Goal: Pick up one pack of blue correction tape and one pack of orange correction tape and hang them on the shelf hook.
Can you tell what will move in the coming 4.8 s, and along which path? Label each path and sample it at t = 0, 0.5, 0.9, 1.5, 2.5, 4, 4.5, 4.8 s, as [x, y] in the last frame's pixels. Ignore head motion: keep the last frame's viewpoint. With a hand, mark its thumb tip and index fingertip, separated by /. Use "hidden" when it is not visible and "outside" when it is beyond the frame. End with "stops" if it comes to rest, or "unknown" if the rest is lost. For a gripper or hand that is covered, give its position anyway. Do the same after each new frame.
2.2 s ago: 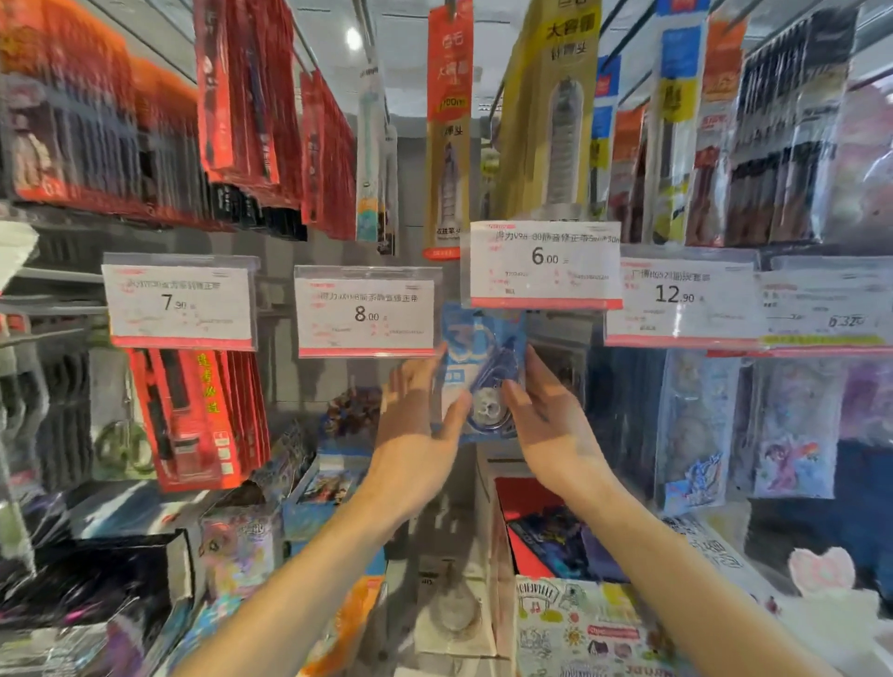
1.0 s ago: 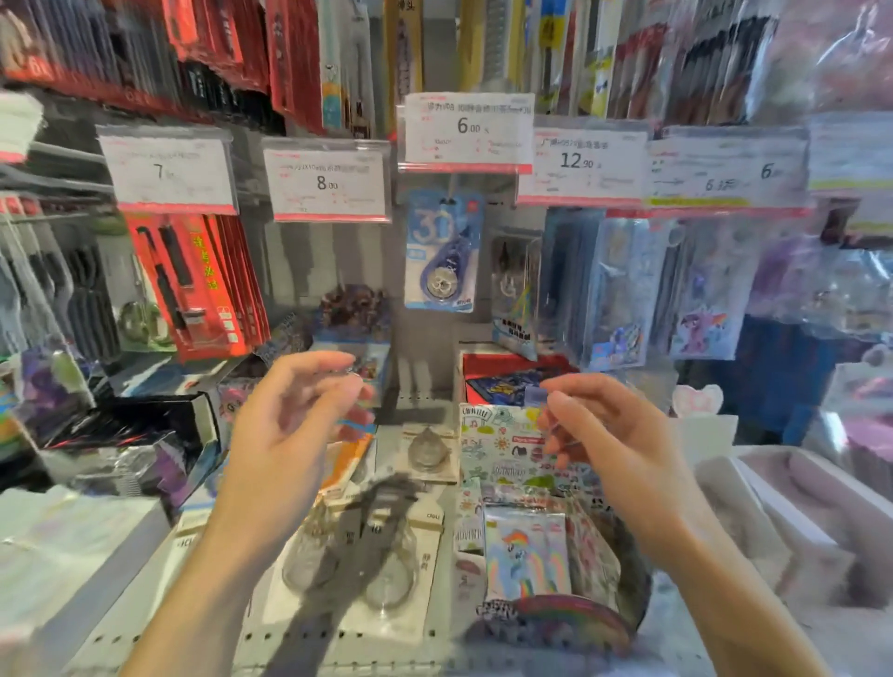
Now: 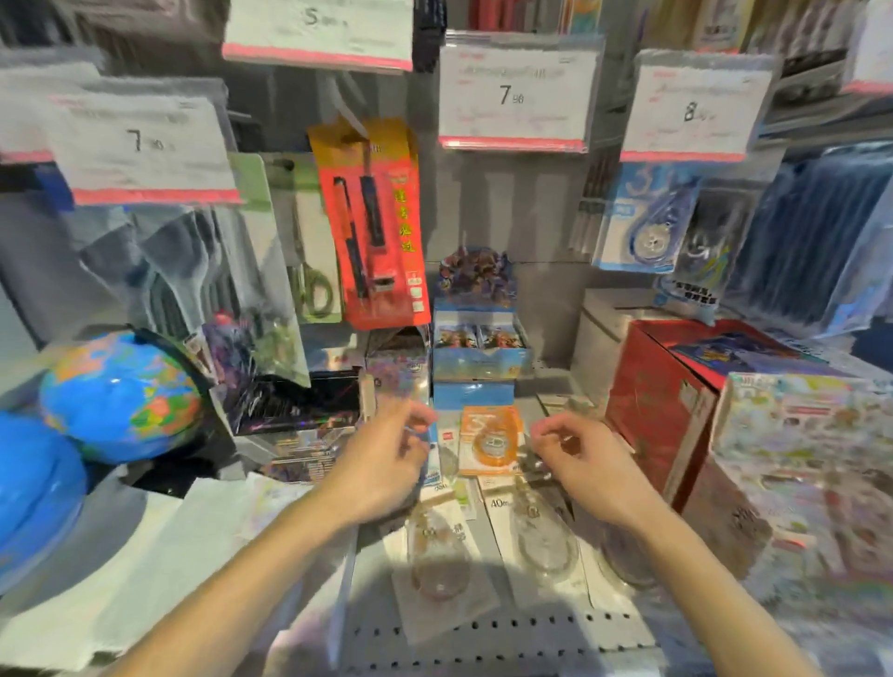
blue correction tape pack: [431, 461] [436, 453] [441, 456] [447, 440] [512, 332] outside [850, 209] [884, 191]
orange correction tape pack: [490, 440] [487, 441] [496, 444] [506, 426] [659, 339] outside outside outside
left hand: [417, 436]/[439, 421] [429, 451]/[430, 430] [443, 449]/[424, 419] [454, 454]/[435, 428] [524, 372]/[494, 326] [834, 207]/[798, 129] [770, 254]/[754, 178] [825, 239]/[761, 163]
right hand: [542, 440]/[530, 443] [480, 430]/[512, 429] [491, 439]/[519, 442] [510, 431]/[527, 410] [673, 371]/[693, 328] outside outside outside

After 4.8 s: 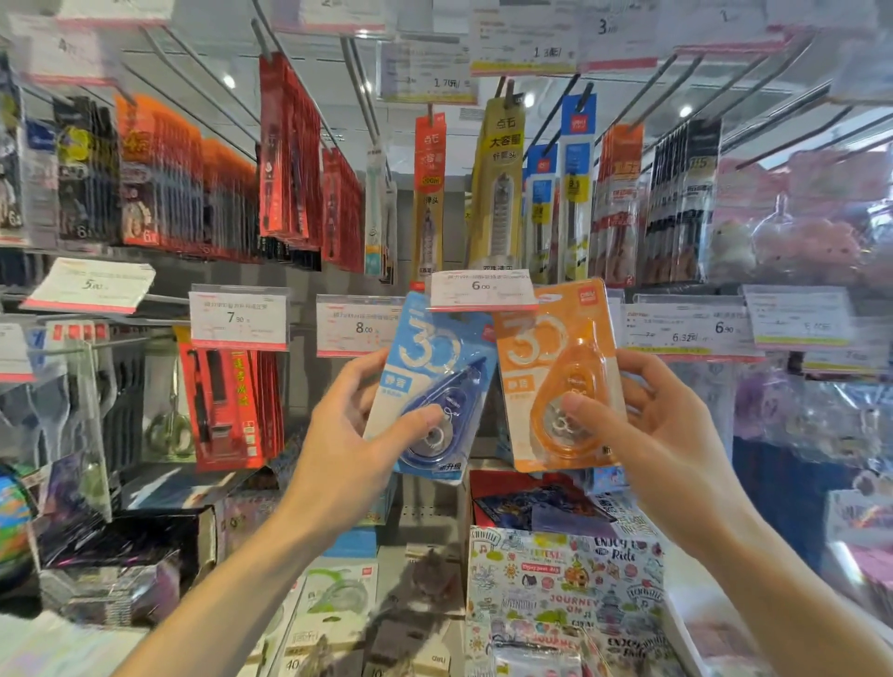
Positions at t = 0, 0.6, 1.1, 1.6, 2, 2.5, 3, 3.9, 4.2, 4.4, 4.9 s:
blue correction tape pack: [434, 388] [453, 396] [465, 386] [459, 383] [457, 375] [457, 375] [457, 375] [457, 375] hidden hidden hidden
orange correction tape pack: [561, 377] [559, 378] [548, 468] [550, 465] [536, 459] [526, 461] [476, 417] [471, 397] [467, 399] [463, 393] [454, 379]
left hand: [435, 417]/[405, 361] [458, 416]/[437, 376] [471, 407]/[460, 390] [463, 400]/[453, 387] [396, 420]/[389, 394] [430, 323]/[433, 292] [428, 294]/[429, 283] [412, 321]/[413, 308] [432, 417]/[430, 390] [433, 409]/[428, 372] [428, 397]/[410, 365]
right hand: [575, 398]/[588, 356] [572, 399]/[586, 359] [569, 493]/[571, 450] [561, 481]/[569, 449] [549, 479]/[559, 439] [536, 480]/[549, 440] [481, 441]/[496, 405] [479, 408]/[517, 351] [481, 411]/[503, 359] [484, 407]/[498, 364] [469, 384]/[489, 360]

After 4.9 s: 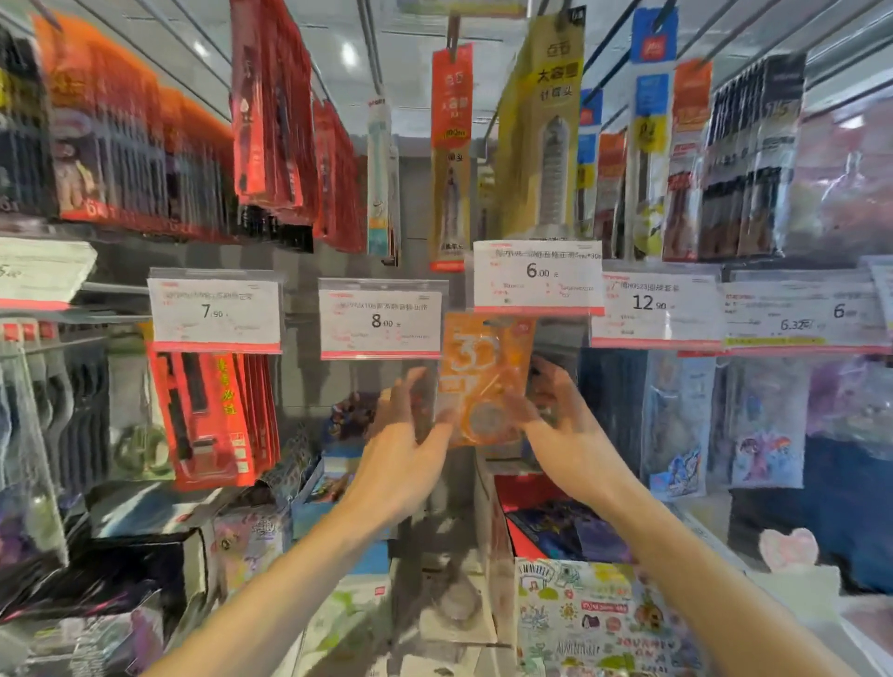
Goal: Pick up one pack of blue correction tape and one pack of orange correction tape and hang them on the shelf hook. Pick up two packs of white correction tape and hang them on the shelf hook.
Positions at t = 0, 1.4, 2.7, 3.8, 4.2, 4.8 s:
white correction tape pack: hidden outside outside [332, 646] [311, 635] [278, 621]
left hand: [455, 401]/[429, 362] [421, 443]/[422, 428] outside/[177, 666] outside/[228, 608] [224, 663]/[225, 611] [174, 662]/[174, 618]
right hand: [507, 385]/[522, 354] [599, 451]/[589, 444] [278, 661]/[277, 655] [293, 611]/[298, 583] [340, 636]/[345, 640] outside

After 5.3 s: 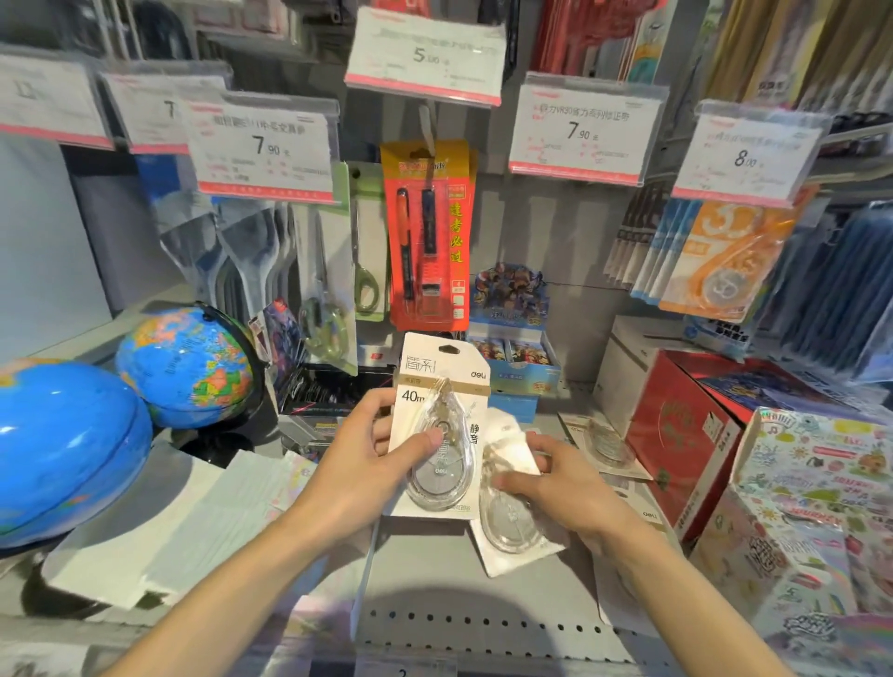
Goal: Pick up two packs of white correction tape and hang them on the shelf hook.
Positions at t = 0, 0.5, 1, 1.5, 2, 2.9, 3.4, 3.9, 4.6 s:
white correction tape pack: [438, 427] [497, 364] [551, 324] [564, 239] [578, 214] [564, 258] [574, 284] [620, 322] [684, 305]
white correction tape pack: [512, 496] [646, 394] [823, 295] [827, 307] [773, 261] [722, 261] [761, 259] stops
8.00 price tag: [745, 159] [745, 159] [745, 159] [766, 116] [771, 85] [727, 164] [727, 164] [727, 164] [735, 153]
left hand: [433, 439]/[419, 403] [513, 380]/[499, 338] [656, 335]/[627, 289] [703, 248]/[677, 187] [701, 227]/[665, 162] [660, 268]/[618, 215] [661, 292]/[614, 248] [679, 320]/[669, 277] [713, 164]/[711, 119]
right hand: [492, 489]/[504, 453] [667, 380]/[672, 344] [852, 279]/[871, 235] [800, 299]/[814, 257] [716, 249]/[711, 212] [644, 247]/[669, 214] [661, 288]/[650, 266] [699, 350]/[689, 310] [761, 329]/[753, 288]

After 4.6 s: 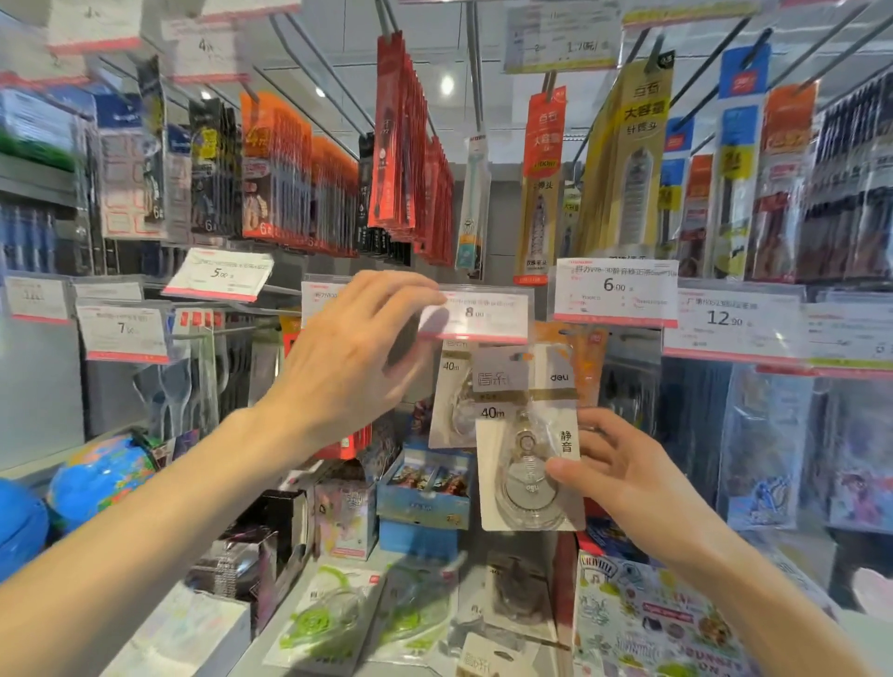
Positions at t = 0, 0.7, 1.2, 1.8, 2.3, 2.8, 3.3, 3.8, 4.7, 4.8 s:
white correction tape pack: [527, 437] [481, 401] [481, 400] [466, 396] [470, 385] stops
white correction tape pack: [494, 660] [494, 660] [494, 660] [494, 660] [494, 660] [494, 660] [494, 660] outside [403, 626] [385, 608]
left hand: [432, 328]/[431, 296] [425, 310]/[431, 282] [419, 351]/[424, 306] [456, 383]/[431, 336] [463, 381]/[444, 341] [402, 424]/[403, 404] [349, 576]/[354, 555] outside [381, 617]/[383, 579] [368, 602]/[369, 563]
right hand: [549, 464]/[548, 424] [500, 419]/[513, 373] [508, 427]/[523, 358] [487, 410]/[506, 350] [481, 401]/[506, 355] [514, 430]/[511, 414] [491, 548]/[483, 535] outside/[495, 660] [441, 598]/[440, 570] [464, 582]/[469, 559]

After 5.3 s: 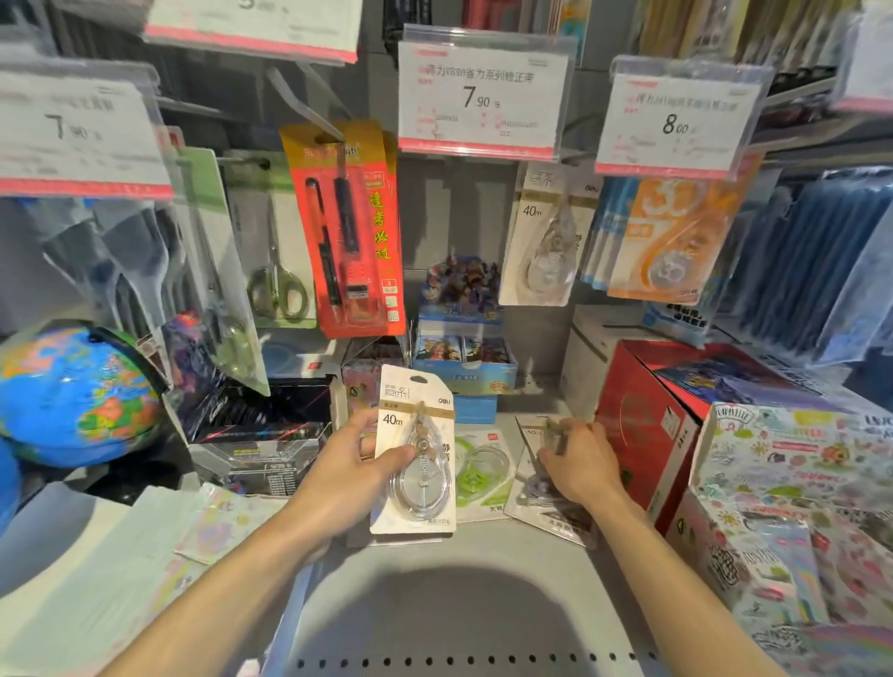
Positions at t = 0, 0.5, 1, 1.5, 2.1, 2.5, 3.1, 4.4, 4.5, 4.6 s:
white correction tape pack: [414, 451] [395, 456] [398, 448] [453, 389] [592, 319] [579, 254] [560, 201] [566, 281] [574, 288] [576, 296]
white correction tape pack: [554, 444] [490, 488] [484, 482] [580, 392] [889, 268] outside [770, 234] [832, 221] stops
8.00 price tag: [677, 124] [677, 124] [677, 124] [677, 124] [677, 124] [668, 96] [675, 39] [636, 134] stops
left hand: [408, 454]/[404, 418] [389, 463]/[390, 426] [386, 460]/[384, 420] [439, 399]/[431, 344] [625, 325]/[591, 242] [609, 261]/[576, 162] [578, 202]/[543, 97] [592, 292]/[546, 234] [593, 300]/[548, 246] [590, 307]/[557, 258]
right hand: [541, 451]/[554, 427] [482, 506]/[489, 464] [480, 499]/[497, 449] [573, 408]/[594, 368] [792, 286]/[851, 234] [806, 286]/[833, 221] [684, 251]/[715, 205] [633, 267]/[625, 255] [646, 276]/[636, 269] [650, 293]/[634, 277]

